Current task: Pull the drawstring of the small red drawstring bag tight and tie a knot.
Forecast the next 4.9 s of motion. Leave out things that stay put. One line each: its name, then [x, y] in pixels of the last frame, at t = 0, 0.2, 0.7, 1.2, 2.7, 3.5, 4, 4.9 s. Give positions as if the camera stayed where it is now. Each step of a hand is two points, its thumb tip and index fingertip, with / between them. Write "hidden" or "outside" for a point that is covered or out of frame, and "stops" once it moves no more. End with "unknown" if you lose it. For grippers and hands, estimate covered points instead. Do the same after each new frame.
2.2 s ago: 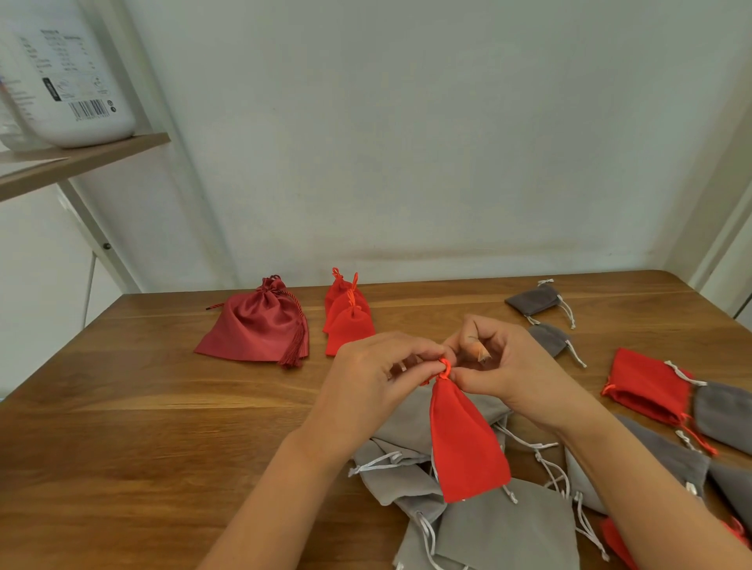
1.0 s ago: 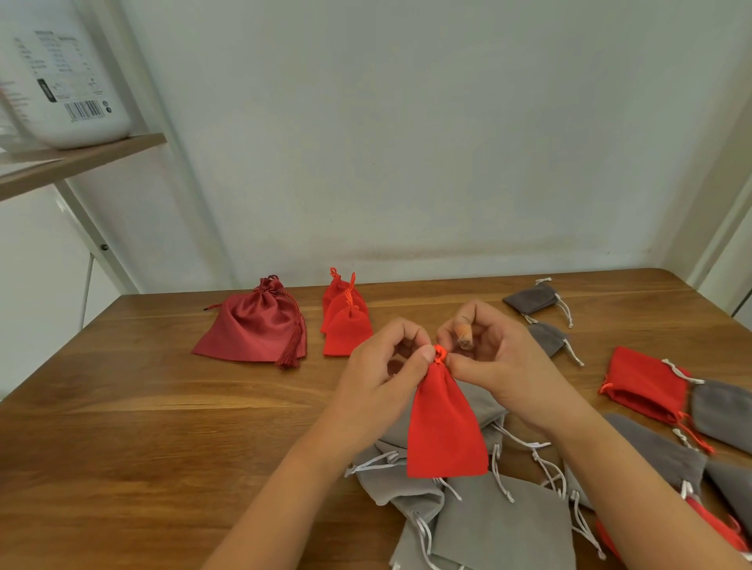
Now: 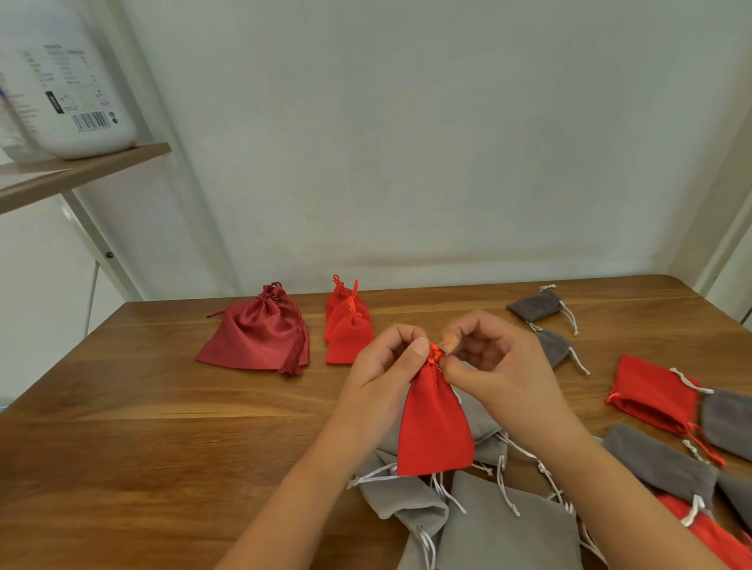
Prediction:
small red drawstring bag: [434, 425] [440, 424] [442, 423] [455, 401] [383, 372] [387, 402] [394, 384] [394, 436]
left hand: [433, 344]/[435, 357] [438, 352]/[442, 347] [432, 352]/[431, 351] [422, 345]/[423, 344] [397, 330]/[408, 321] [421, 353]/[435, 341] [407, 339]/[417, 337] [428, 387]/[437, 397]
right hand: [437, 365]/[442, 352] [435, 362]/[443, 352] [438, 362]/[451, 349] [433, 349]/[455, 338] [450, 339]/[436, 327] [431, 363]/[430, 349] [435, 369]/[423, 339] [427, 377]/[420, 369]

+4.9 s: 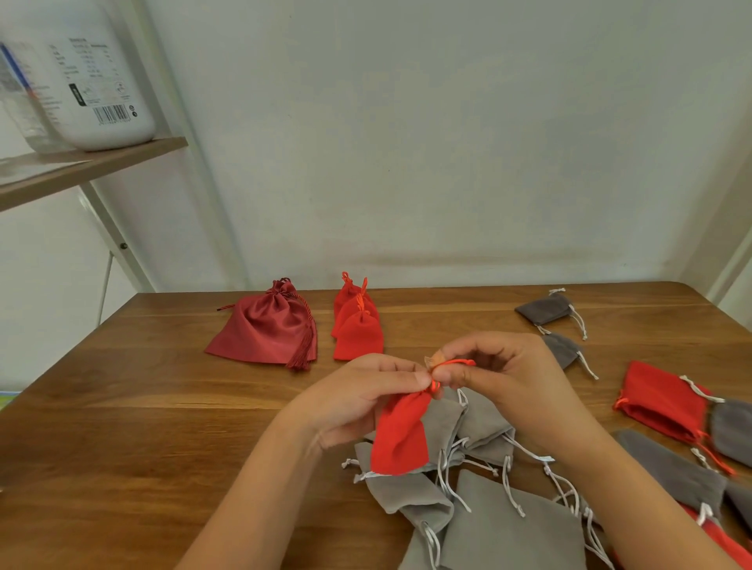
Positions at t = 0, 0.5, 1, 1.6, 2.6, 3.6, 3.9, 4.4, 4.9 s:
small red drawstring bag: [402, 433] [422, 408] [413, 386] [398, 416] [402, 426] [409, 430] [412, 432] [427, 426] [439, 431]
left hand: [437, 386]/[445, 396] [443, 374]/[448, 378] [423, 344]/[429, 343] [440, 370]/[443, 391] [443, 373]/[447, 387] [431, 369]/[440, 379] [435, 369]/[440, 377] [433, 359]/[438, 372] [436, 387]/[439, 381]
right hand: [437, 376]/[430, 367] [444, 363]/[438, 355] [443, 358]/[424, 342] [455, 367]/[450, 365] [437, 371]/[436, 352] [433, 388]/[437, 359] [431, 382]/[437, 364] [436, 372]/[442, 375] [436, 380]/[442, 382]

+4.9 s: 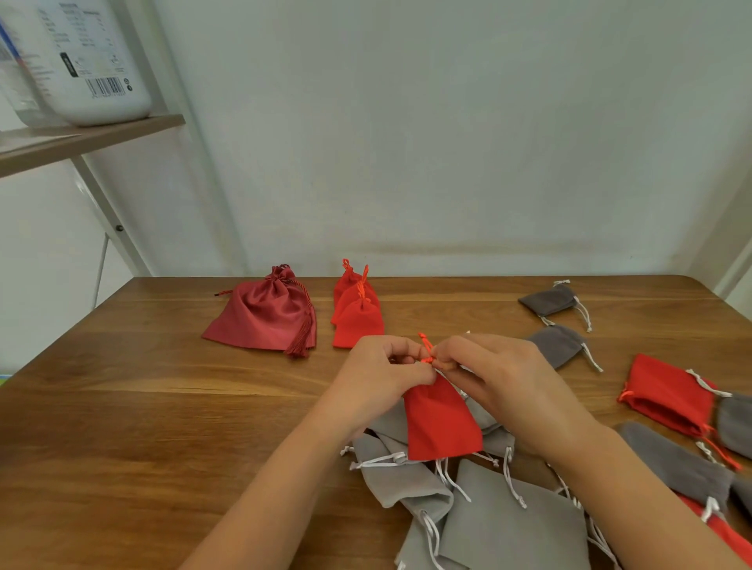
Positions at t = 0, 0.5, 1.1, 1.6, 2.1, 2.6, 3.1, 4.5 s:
small red drawstring bag: [441, 420] [451, 411] [418, 402] [454, 384] [438, 402] [433, 399] [433, 369] [413, 350]
left hand: [437, 375]/[441, 369] [434, 346]/[458, 345] [442, 340]/[454, 343] [458, 349]/[454, 332] [446, 348]/[448, 352] [446, 349]/[453, 348] [442, 340]/[442, 333] [434, 333]/[428, 336]
right hand: [439, 368]/[444, 370] [439, 345]/[474, 355] [442, 346]/[459, 357] [458, 332]/[477, 345] [450, 341]/[476, 347] [448, 347]/[489, 336] [456, 334]/[496, 331] [443, 335]/[487, 335]

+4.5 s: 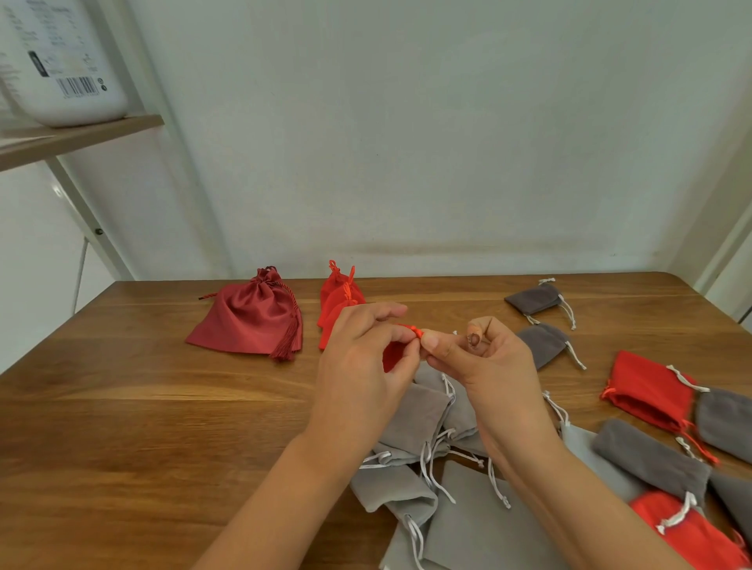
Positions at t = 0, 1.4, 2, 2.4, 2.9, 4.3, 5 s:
small red drawstring bag: [396, 353] [433, 375] [428, 401] [436, 401] [442, 357] [325, 370] [325, 370]
small red drawstring bag: [650, 390] [650, 390] [650, 390] [650, 390] [650, 390] [648, 390] [539, 398]
left hand: [416, 336]/[412, 338] [436, 344]/[428, 340] [440, 363]/[438, 373] [444, 363]/[445, 372] [422, 345]/[432, 344] [471, 403]/[470, 372] [504, 346]/[497, 323]
right hand: [426, 337]/[470, 337] [453, 328]/[481, 324] [455, 337]/[463, 335] [457, 334]/[474, 330] [468, 318]/[484, 311] [625, 399]/[631, 392] [518, 308]/[511, 329]

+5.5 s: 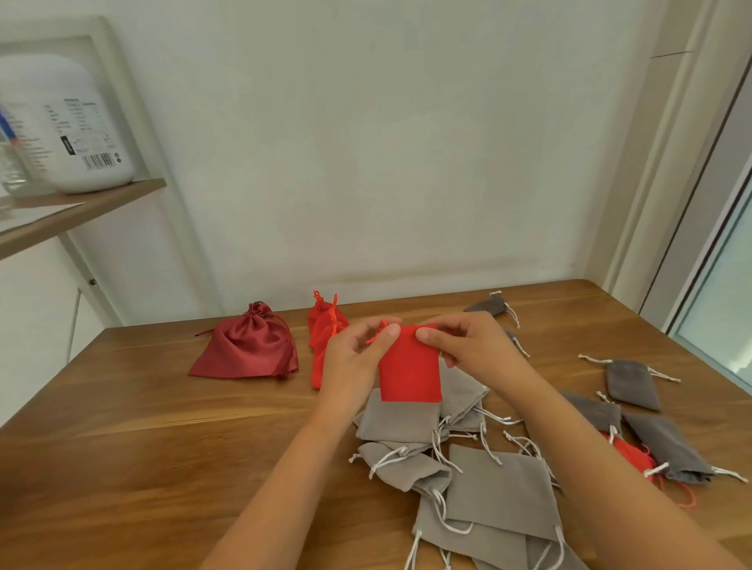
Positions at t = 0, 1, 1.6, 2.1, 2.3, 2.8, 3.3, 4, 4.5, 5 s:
small red drawstring bag: [410, 365] [361, 356] [393, 344] [383, 350] [398, 355] [391, 355] [387, 381] [408, 386] [401, 377] [388, 363]
left hand: [394, 327]/[400, 320] [346, 330]/[349, 329] [346, 338]/[349, 364] [340, 333]/[333, 353] [353, 332]/[361, 341] [358, 340]/[367, 327] [378, 360]/[393, 363] [413, 386]/[420, 395] [395, 363]/[407, 384] [377, 354]/[390, 359]
right hand: [419, 329]/[410, 331] [414, 340]/[405, 345] [467, 309]/[455, 319] [440, 316]/[432, 328] [437, 314]/[423, 330] [411, 349]/[399, 325] [400, 380]/[396, 370] [393, 367]/[386, 346] [400, 359]/[393, 351] [388, 376]/[389, 365]

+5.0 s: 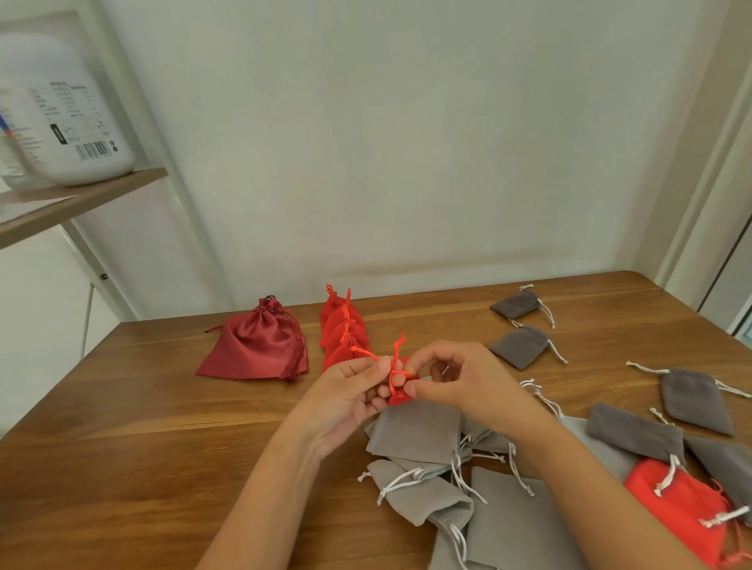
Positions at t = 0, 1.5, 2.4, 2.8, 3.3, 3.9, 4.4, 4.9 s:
small red drawstring bag: [399, 385] [405, 388] [400, 363] [409, 375] [407, 395] [410, 388] [407, 382] [394, 363]
left hand: [390, 365]/[405, 371] [399, 367]/[403, 360] [378, 334]/[392, 340] [394, 349]/[406, 361] [398, 379]/[409, 395] [398, 360]/[398, 395] [395, 374]/[401, 380] [392, 379]/[379, 368]
right hand: [402, 390]/[404, 376] [413, 376]/[402, 356] [437, 344]/[422, 344] [455, 340]/[441, 345] [402, 356]/[394, 359] [402, 374]/[391, 354] [408, 356]/[406, 357] [411, 360]/[412, 346]

